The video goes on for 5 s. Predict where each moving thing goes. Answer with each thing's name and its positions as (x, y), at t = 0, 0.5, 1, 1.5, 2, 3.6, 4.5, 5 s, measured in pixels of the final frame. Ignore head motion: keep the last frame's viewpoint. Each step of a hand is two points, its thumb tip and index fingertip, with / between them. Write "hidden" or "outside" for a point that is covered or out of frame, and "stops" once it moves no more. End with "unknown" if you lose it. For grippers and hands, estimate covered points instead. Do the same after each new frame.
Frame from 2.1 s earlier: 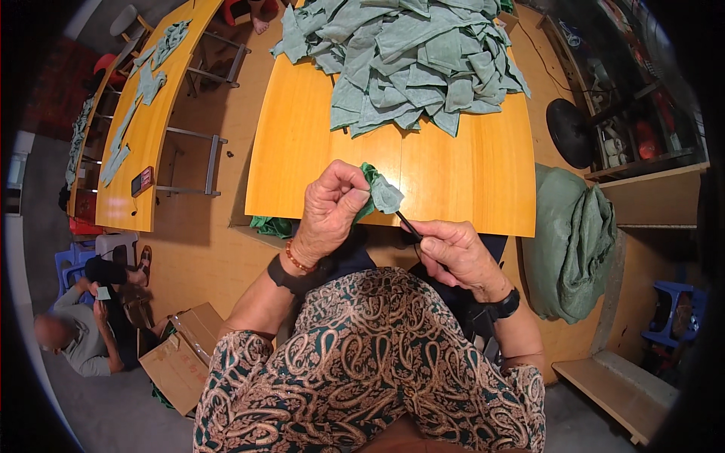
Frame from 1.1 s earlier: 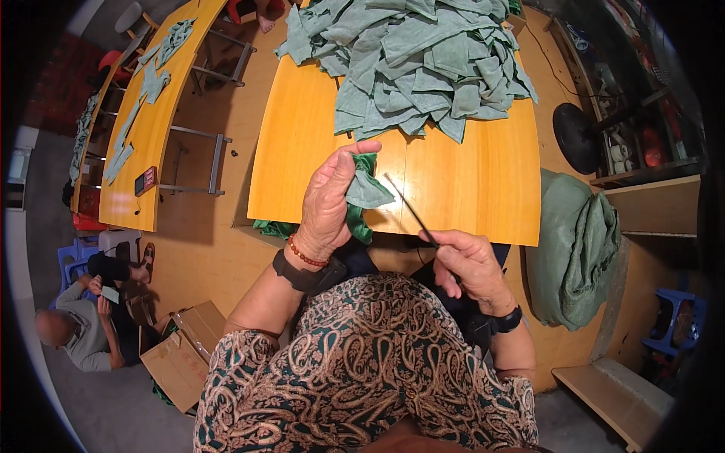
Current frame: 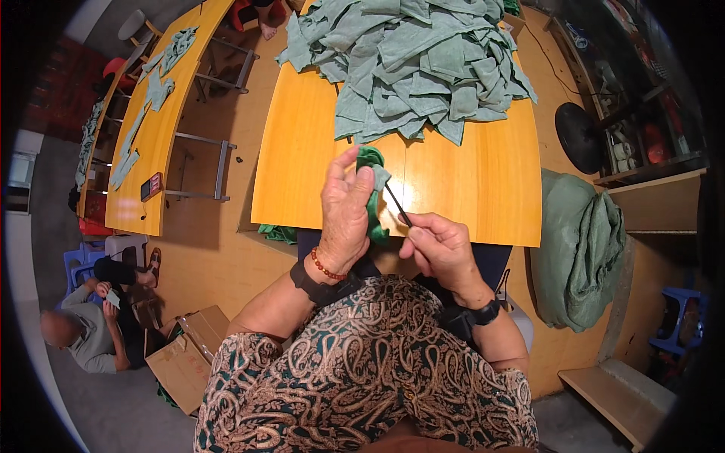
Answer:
thin black rod: (408, 222) (417, 236) (414, 242) (403, 237) (402, 227) (403, 240) stops
green velvet fabric sleeve: (374, 187) (373, 190) (372, 191) (374, 204) (370, 192) (375, 207) stops
left hand: (368, 166)/(372, 152) (363, 171)/(359, 170) (361, 170)/(356, 173) (384, 202)/(381, 207) (372, 180)/(378, 178) (358, 192)/(357, 186) (362, 185)/(365, 182) (360, 199)/(362, 201)
right hand: (414, 230)/(401, 219) (440, 259)/(420, 245) (429, 256)/(411, 245) (414, 241)/(398, 232) (419, 238)/(406, 242) (416, 247)/(403, 245) stops

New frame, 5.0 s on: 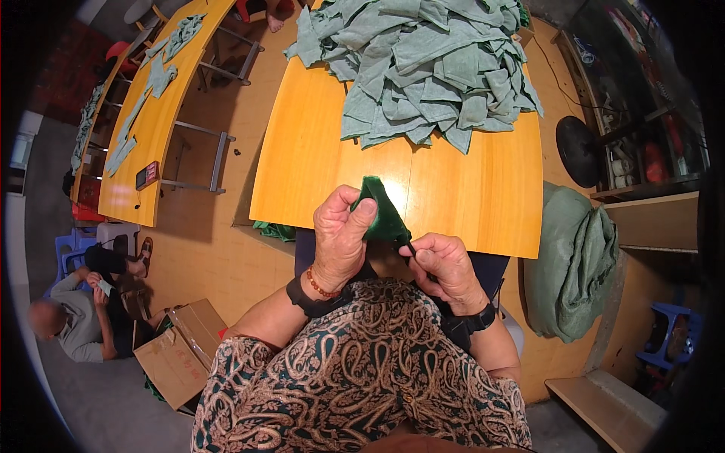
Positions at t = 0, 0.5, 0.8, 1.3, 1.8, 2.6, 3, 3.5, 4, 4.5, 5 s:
thin black rod: (410, 246) (411, 243) (414, 239) (418, 244) (413, 253) (464, 194) (466, 194) (466, 197) (458, 195) (458, 214) (463, 217)
green velvet fabric sleeve: (384, 213) (385, 211) (388, 207) (390, 216) (382, 217) (241, 212) (252, 220) hidden hidden hidden hidden
left hand: (367, 203)/(369, 204) (363, 193)/(368, 179) (373, 197)/(377, 193) (400, 201)/(393, 201) (378, 204)/(392, 194) (200, 214)/(206, 205) (219, 224)/(228, 217) (239, 210)/(247, 210) (166, 417)/(169, 440) outside unknown
right hand: (423, 252)/(407, 253) (425, 249)/(409, 250) (424, 245)/(410, 241) (429, 251)/(414, 251) (422, 259)/(408, 258) (460, 199)/(450, 198) (461, 203)/(454, 200) (460, 206)/(455, 204) (457, 202)/(444, 202) (457, 223)/(446, 224) (466, 225)/(454, 225)

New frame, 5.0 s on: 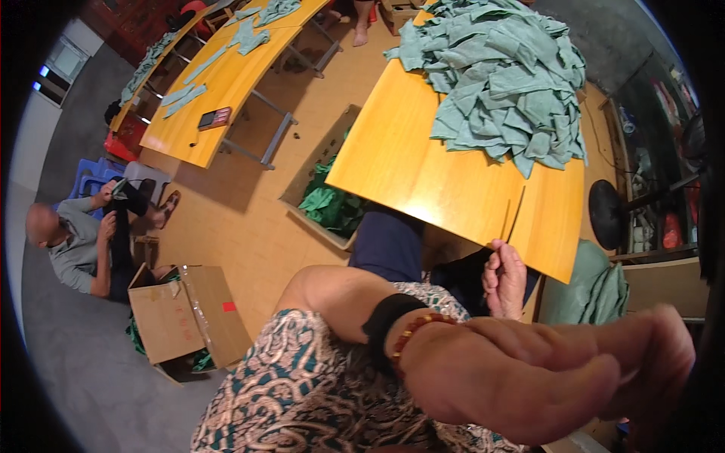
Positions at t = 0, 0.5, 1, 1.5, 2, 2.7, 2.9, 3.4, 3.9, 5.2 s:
thin black rod: (509, 238) (519, 243) (551, 211) (541, 213) (541, 214) (540, 213) (539, 212) (527, 205) (490, 167) (492, 187)
green velvet fabric sleeve: hidden hidden hidden (487, 138) (473, 159) (469, 166) (466, 162) (459, 178) (457, 193) (459, 201)
right hand: (510, 245)/(499, 244) (518, 248)/(507, 248) (548, 217)/(538, 214) (537, 220)/(527, 216) (535, 220)/(526, 216) (536, 219)/(527, 215) (535, 219)/(526, 215) (521, 210)/(513, 206) (482, 183)/(479, 182) (483, 199)/(480, 190)

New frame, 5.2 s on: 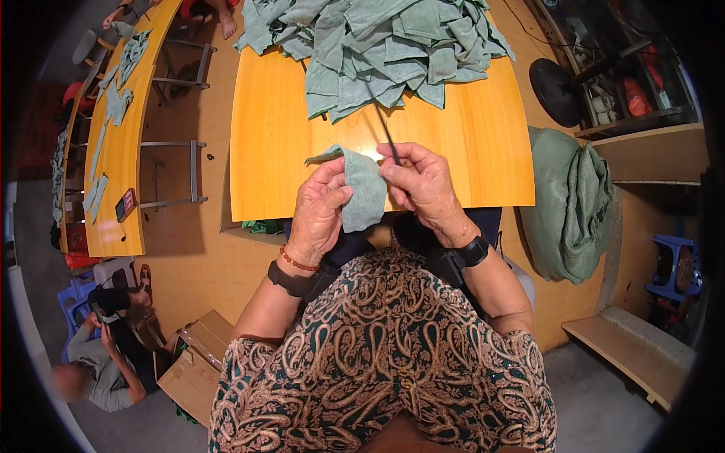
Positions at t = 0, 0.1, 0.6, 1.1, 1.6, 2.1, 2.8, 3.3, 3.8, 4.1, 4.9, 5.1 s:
thin black rod: (392, 147) (398, 142) (393, 147) (381, 170) (376, 156) (376, 150) (388, 136) (378, 142) (371, 161) (413, 165) (414, 201) (412, 200)
green velvet fabric sleeve: (361, 181) (362, 183) (367, 184) (364, 177) (367, 181) (364, 178) (374, 179) (367, 181) (362, 174) (346, 174) (340, 181) (343, 181)
left hand: (352, 188)/(355, 160) (351, 190)/(354, 160) (344, 177)/(353, 174) (351, 173)/(352, 174) (362, 172)/(361, 176) (361, 167)/(362, 171) (366, 162)/(371, 168) (366, 175)/(369, 157) (365, 180)/(371, 158) (338, 166)/(345, 141) (330, 154)/(337, 143) (335, 154)/(339, 143)
right hand: (386, 168)/(380, 156) (392, 164)/(387, 156) (385, 171)/(383, 156) (370, 189)/(378, 179) (371, 183)/(376, 184) (370, 178)/(373, 179) (379, 168)/(383, 172) (374, 180)/(379, 180) (371, 187)/(378, 185) (415, 181)/(400, 176) (431, 213)/(415, 199) (429, 214)/(413, 200)

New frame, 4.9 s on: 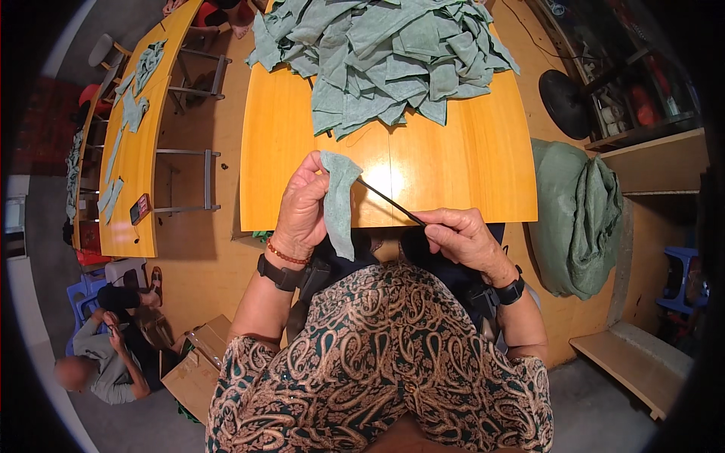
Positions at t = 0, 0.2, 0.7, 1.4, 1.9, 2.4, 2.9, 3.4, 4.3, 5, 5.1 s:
thin black rod: (412, 217) (411, 217) (408, 219) (382, 223) (398, 207) (394, 210) (400, 218) (407, 214) (405, 214) (388, 212) (386, 207)
green velvet fabric sleeve: (339, 198) (342, 198) (349, 197) (355, 181) (349, 179) (362, 195) (345, 182) (352, 193) (349, 178) stops
left hand: (330, 172)/(337, 160) (334, 172)/(339, 161) (341, 169)/(350, 172) (325, 154)/(347, 168) (322, 148)/(339, 168) (350, 156)/(385, 168) (327, 148)/(337, 153) (347, 163)/(363, 164) (343, 169)/(341, 159) (343, 170)/(343, 171) (341, 168)/(340, 168)
right hand: (429, 230)/(414, 216) (427, 231)/(412, 217) (421, 230)/(405, 218) (395, 232)/(370, 220) (423, 225)/(402, 205) (407, 216)/(386, 203) (422, 231)/(401, 212) (424, 223)/(403, 208) (431, 229)/(409, 214) (399, 222)/(381, 203) (397, 217)/(380, 197)

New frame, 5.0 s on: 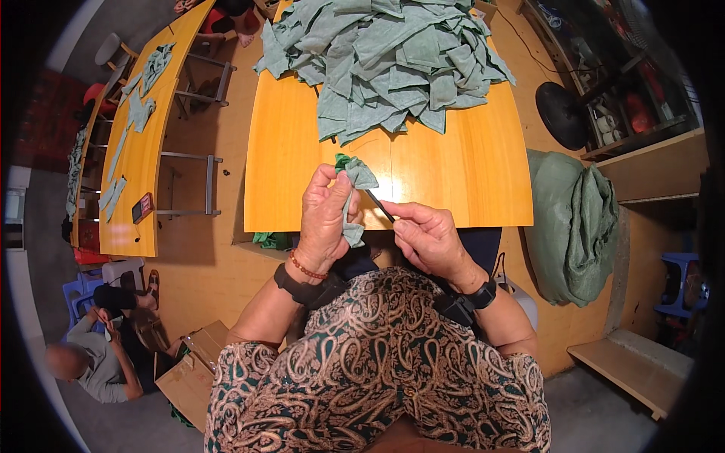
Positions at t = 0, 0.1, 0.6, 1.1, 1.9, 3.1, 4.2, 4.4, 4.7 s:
thin black rod: (389, 216) (387, 211) (403, 219) (401, 219) (389, 211) (389, 212) (395, 213) stops
green velvet fabric sleeve: (355, 187) (354, 183) (347, 177) (358, 183) (349, 190) (346, 184) (329, 182) (332, 182) (337, 183)
left hand: (346, 175)/(346, 176) (345, 172)/(344, 172) (338, 162)/(335, 155) (353, 171)/(361, 170) (333, 166)/(348, 158) (327, 168)/(346, 158) (311, 161)/(324, 152) (316, 161)/(324, 154) (328, 165)/(335, 157)
right hand: (399, 226)/(382, 208) (397, 221)/(381, 201) (423, 236)/(404, 217) (410, 226)/(392, 211) (408, 234)/(395, 209) (401, 225)/(388, 210) (422, 239)/(405, 224) (419, 242)/(402, 226) (415, 234)/(398, 221)

